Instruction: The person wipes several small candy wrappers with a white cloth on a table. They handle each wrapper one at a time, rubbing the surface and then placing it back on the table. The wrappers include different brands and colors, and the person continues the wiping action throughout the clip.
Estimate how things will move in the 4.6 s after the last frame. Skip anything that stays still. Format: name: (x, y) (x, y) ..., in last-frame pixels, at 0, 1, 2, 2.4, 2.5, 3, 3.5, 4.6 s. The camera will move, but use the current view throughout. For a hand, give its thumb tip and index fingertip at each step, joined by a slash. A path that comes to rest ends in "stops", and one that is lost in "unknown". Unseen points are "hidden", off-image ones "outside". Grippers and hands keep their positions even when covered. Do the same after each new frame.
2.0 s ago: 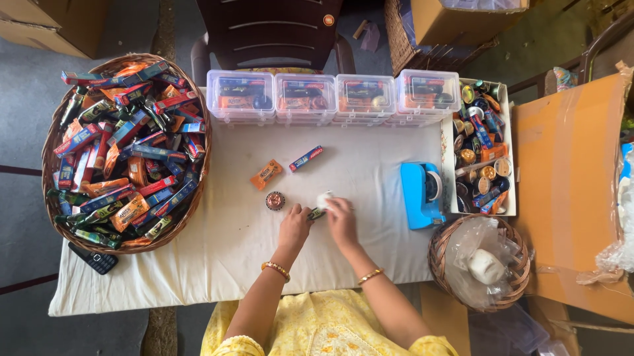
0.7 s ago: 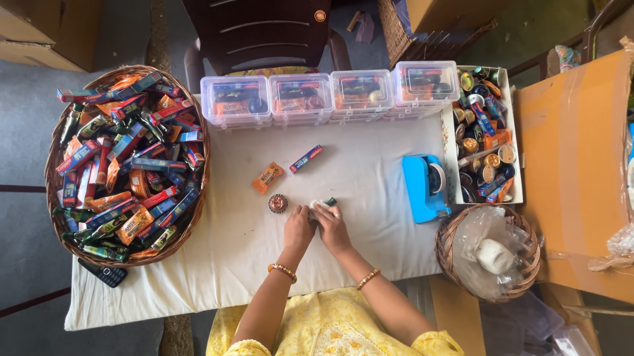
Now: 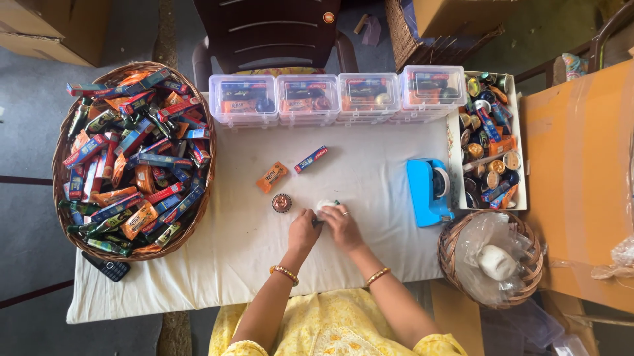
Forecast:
white cloth: (324, 206) (338, 204) (356, 215) (319, 204) (327, 201) (322, 213) (351, 205) (374, 220)
small dark green bottle: (326, 213) (323, 217) (324, 209) (324, 209) (323, 214) (332, 208) (326, 213) (312, 192)
left hand: (320, 224)/(313, 218) (323, 227)/(316, 217) (320, 222)/(314, 216) (320, 224)/(315, 217) (320, 224)/(315, 217) (318, 224)/(315, 216) (321, 223)/(313, 213) (327, 212)/(322, 212)
right hand: (330, 220)/(321, 211) (344, 216)/(342, 203) (360, 222)/(360, 209) (328, 214)/(319, 205) (335, 210)/(325, 201) (328, 225)/(321, 213) (353, 214)/(351, 202) (376, 226)/(377, 213)

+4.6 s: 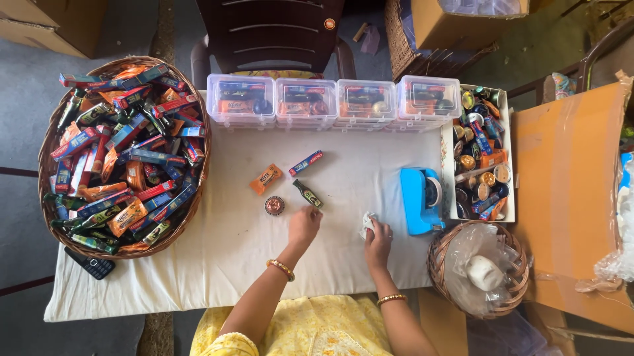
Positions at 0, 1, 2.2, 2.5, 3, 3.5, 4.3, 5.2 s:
white cloth: (368, 223) (331, 212) (357, 237) (357, 236) (356, 236) (355, 234) (356, 234) (317, 213)
small dark green bottle: (308, 194) (318, 217) (325, 171) stops
small orange packet: (266, 179) (266, 179) (266, 179) (266, 179) (266, 179) (265, 177) (313, 199) (329, 197)
small blue and red toothpaste box: (306, 163) (306, 163) (306, 162) (318, 162) stops
left hand: (321, 214)/(316, 214) (313, 226)/(310, 214) (292, 177)/(290, 164) (303, 175)/(306, 165) (311, 183)/(312, 163) (262, 193)/(257, 179) (295, 215)/(295, 204) (319, 241)/(316, 221)
right hand: (369, 230)/(371, 217) (327, 219)/(331, 208) (356, 239)/(355, 227) (357, 239)/(355, 226) (355, 238)/(354, 225) (353, 238)/(353, 226) (355, 238)/(357, 223) (323, 218)/(311, 206)

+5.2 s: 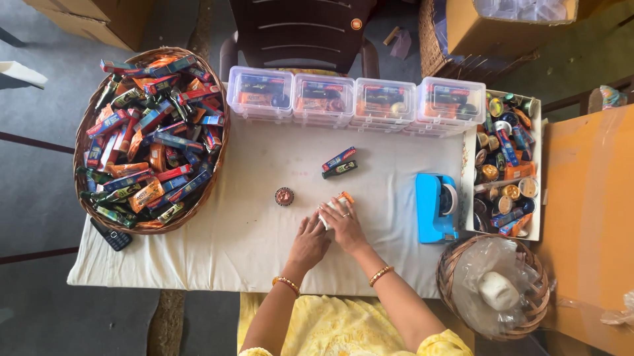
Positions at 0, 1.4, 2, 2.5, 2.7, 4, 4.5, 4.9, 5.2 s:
white cloth: (328, 215) (327, 219) (322, 222) (334, 207) (320, 223) (388, 271) (377, 259) (367, 260) (371, 245)
small orange packet: (343, 201) (345, 205) (341, 205) (329, 213) (341, 206) (336, 206) (340, 205) (334, 208) (334, 208)
left hand: (328, 243)/(327, 223) (326, 249)/(323, 227) (324, 247)/(323, 227) (324, 248)/(326, 220) (322, 249)/(320, 229) (324, 246)/(325, 219) (334, 228)/(331, 210) (326, 218)/(324, 209) (323, 237)/(322, 221)
right hand: (333, 220)/(323, 208) (334, 222)/(321, 210) (331, 226)/(318, 214) (345, 208)/(337, 192) (331, 225)/(313, 214) (402, 282)/(383, 260) (394, 269)/(378, 248) (384, 266)/(369, 247) (384, 257)/(376, 235)

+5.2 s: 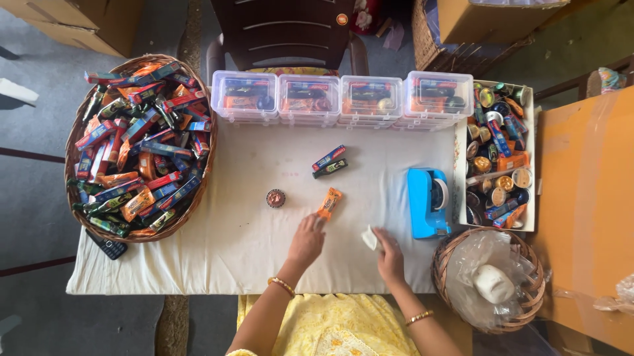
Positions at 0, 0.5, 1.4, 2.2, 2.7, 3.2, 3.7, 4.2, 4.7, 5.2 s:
white cloth: (369, 238) (323, 214) (344, 200) (339, 198) (335, 200) (326, 214) (329, 207) (331, 212) (329, 222) (328, 220)
left hand: (322, 233)/(320, 217) (329, 246)/(324, 224) (329, 243)/(329, 217) (325, 247)/(328, 219) stops
right hand: (384, 250)/(374, 229) (330, 214)/(315, 206) (356, 203)/(340, 189) (354, 204)/(339, 190) (348, 203)/(334, 192) (338, 216)/(322, 204) (331, 214)/(322, 208) (337, 214)/(325, 205) (338, 224)/(325, 213) (338, 223)/(326, 210)

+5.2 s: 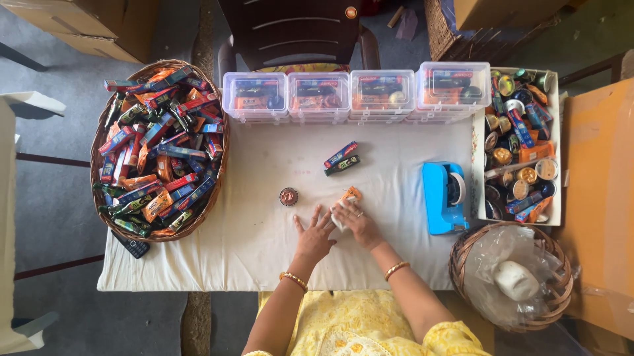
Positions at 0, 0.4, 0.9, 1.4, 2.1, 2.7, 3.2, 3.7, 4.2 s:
white cloth: (339, 217) (334, 211) (338, 205) (342, 204) (348, 194) (349, 194) (359, 190) stops
small orange packet: (350, 197) (352, 194) hidden hidden (339, 207) (341, 206) stops
left hand: (334, 244)/(335, 223) (333, 243)/(337, 221) (334, 244)/(339, 218) (334, 243)/(340, 217) (332, 243)/(339, 215) (335, 242)/(341, 214) stops
right hand: (349, 219)/(336, 207) (343, 211)/(333, 202) (341, 209)/(335, 203) (346, 206)/(337, 201) (357, 202)/(345, 192) (356, 206)/(346, 191) (366, 195)/(354, 183) (361, 199)/(348, 191) (364, 198)/(351, 189)

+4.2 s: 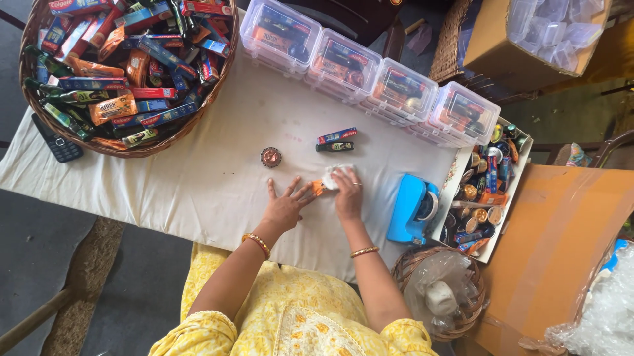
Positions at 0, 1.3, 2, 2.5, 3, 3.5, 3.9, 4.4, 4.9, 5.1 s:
white cloth: (333, 177) (339, 184) (319, 192) (324, 186) (317, 186) (317, 194) (333, 184) (333, 183) (327, 184) (316, 195)
small orange packet: (319, 187) (326, 183) (334, 178) (316, 185) (325, 183) (335, 181) (323, 186) (322, 188) (320, 190) (336, 180)
right hand: (340, 186)/(331, 173) (342, 194)/(337, 180) (330, 194)/(321, 183) (327, 189)/(323, 181) (326, 189)/(320, 175) (324, 196)/(318, 183) (340, 193)/(333, 179) (342, 189)/(334, 178) (338, 189)/(328, 174) (326, 200)/(316, 186)

